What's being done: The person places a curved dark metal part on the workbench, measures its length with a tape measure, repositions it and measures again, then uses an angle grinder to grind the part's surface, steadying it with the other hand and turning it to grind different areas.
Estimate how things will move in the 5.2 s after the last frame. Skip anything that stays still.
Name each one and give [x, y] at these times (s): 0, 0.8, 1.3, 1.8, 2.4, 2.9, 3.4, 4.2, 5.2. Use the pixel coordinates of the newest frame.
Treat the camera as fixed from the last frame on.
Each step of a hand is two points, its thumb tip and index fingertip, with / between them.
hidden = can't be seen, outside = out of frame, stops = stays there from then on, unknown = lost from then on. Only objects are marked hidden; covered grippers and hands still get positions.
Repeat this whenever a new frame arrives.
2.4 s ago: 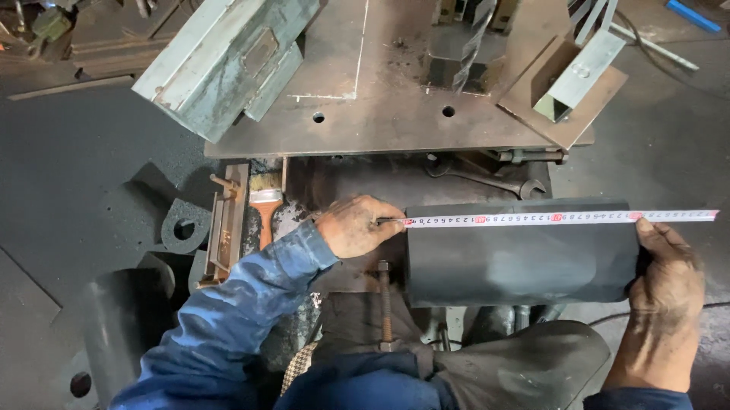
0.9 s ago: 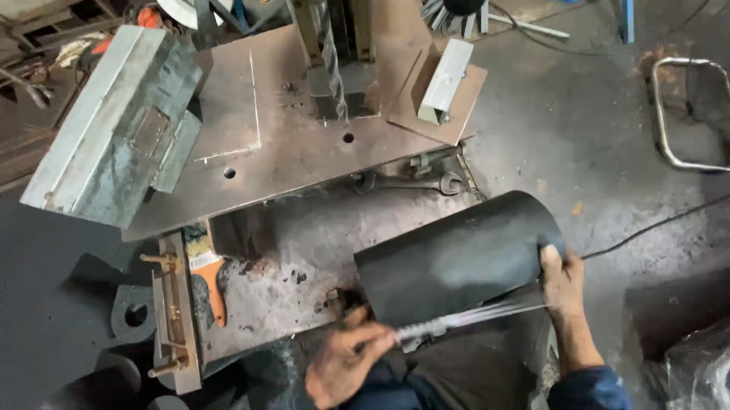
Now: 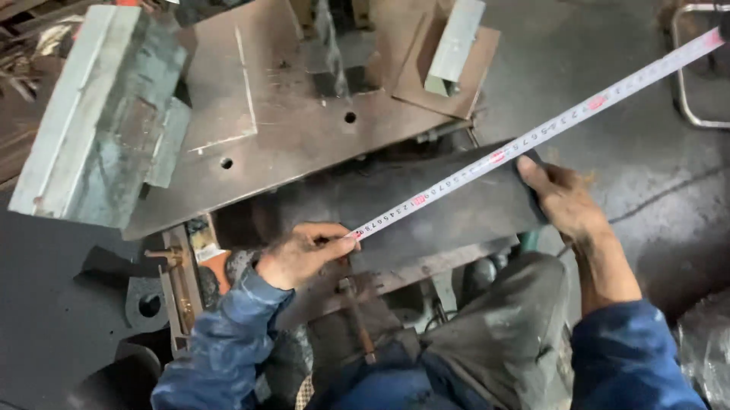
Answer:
curved dark metal part: [439, 216] [440, 202] [438, 201] [430, 202] [421, 211] [429, 204] [430, 213] [456, 191] [430, 206]
white measuring tape strip: [530, 139] [456, 202] [457, 205] [456, 203] [478, 206] [485, 213] [480, 217] [499, 208] [61, 158]
left hand: [348, 242]/[352, 246] [331, 245]/[334, 249] [330, 247]/[335, 250] [329, 250]/[330, 254] [317, 250]/[315, 258] [305, 249]/[303, 253] [286, 250]/[287, 249] [336, 239]/[338, 240] [201, 283]/[221, 277]
right hand: [523, 162]/[531, 172] [544, 178]/[538, 181] [543, 181]/[538, 177] [546, 180]/[537, 180] [558, 195]/[542, 189] [569, 204]/[548, 190] [562, 212]/[548, 197] [576, 200]/[565, 201] [582, 235]/[560, 214]

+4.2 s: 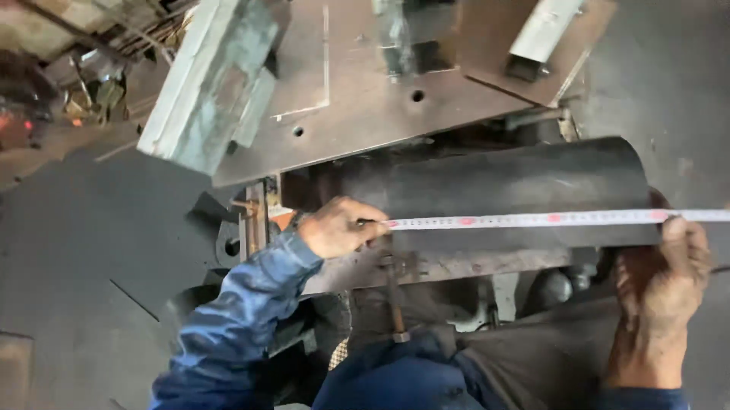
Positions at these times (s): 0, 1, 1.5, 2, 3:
curved dark metal part: [519, 196] [485, 209] [485, 209] [485, 209] [540, 242]
white measuring tape strip: [555, 219] [204, 130] [170, 219] [273, 253] [285, 240]
left hand: [383, 228]/[386, 230] [264, 247]/[280, 246] [198, 269]/[211, 261] [277, 292]/[273, 292] [434, 223]/[420, 179]
right hand: [675, 224]/[658, 224] [678, 269]/[655, 239] unknown

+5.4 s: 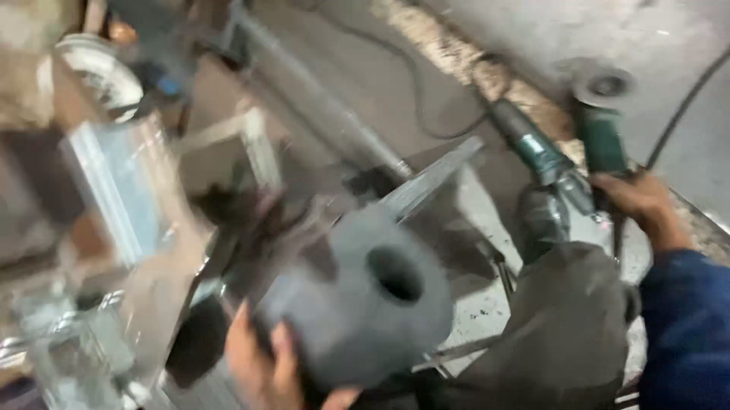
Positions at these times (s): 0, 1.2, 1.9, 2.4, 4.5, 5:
angle grinder with green disc: [605, 137] outside outside outside outside outside
right hand: [590, 183]/[602, 199] outside outside outside outside outside

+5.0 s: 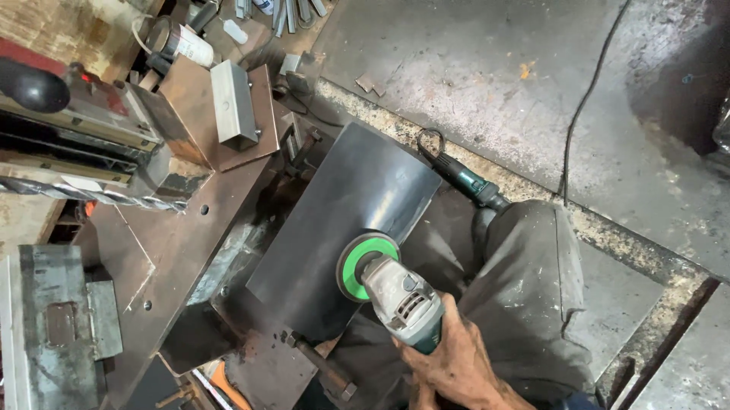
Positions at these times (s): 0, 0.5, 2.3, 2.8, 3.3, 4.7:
angle grinder with green disc: [401, 298] [407, 300] [414, 298] [415, 299] [411, 292] [516, 238]
right hand: [401, 342]/[423, 295] [403, 336]/[429, 297] [409, 343]/[439, 306] [413, 343]/[439, 306] [408, 341]/[434, 305] [487, 287]/[533, 251]

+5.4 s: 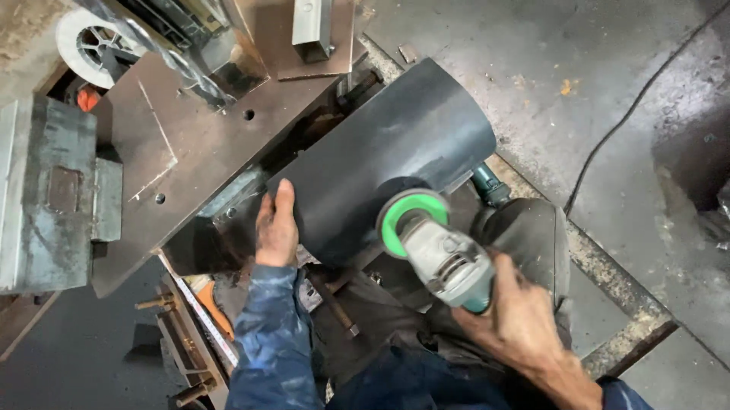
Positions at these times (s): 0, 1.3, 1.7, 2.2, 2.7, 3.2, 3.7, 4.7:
angle grinder with green disc: [443, 257] [434, 236] [442, 232] [449, 233] [442, 226] [454, 219] [475, 215] [405, 261]
right hand: [457, 305]/[488, 252] [443, 283]/[476, 239] [446, 281]/[482, 242] [452, 281]/[487, 240] [447, 278]/[480, 245] [451, 274]/[493, 245] [465, 266]/[507, 244] [424, 308]/[451, 259]

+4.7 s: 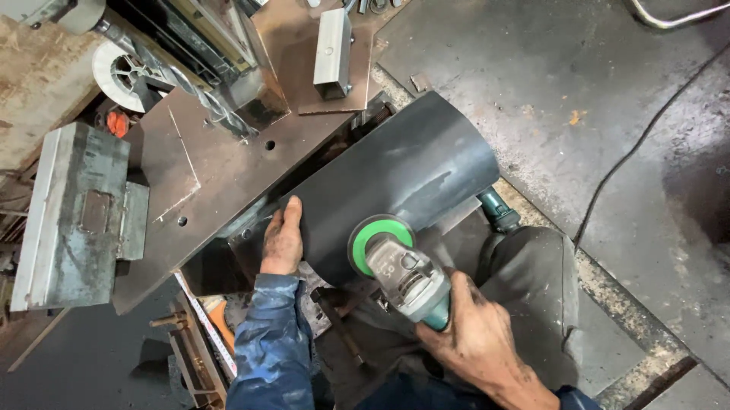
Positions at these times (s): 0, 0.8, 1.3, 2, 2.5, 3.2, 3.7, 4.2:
angle grinder with green disc: [405, 277] [444, 251] [448, 247] [457, 234] [433, 255] [461, 239] [423, 265] [418, 275]
right hand: [423, 323]/[450, 275] [443, 301]/[482, 270] [445, 294]/[483, 268] [451, 286]/[491, 257] [437, 304]/[473, 270] [450, 288]/[494, 265] [433, 313]/[462, 273] [431, 320]/[459, 278]

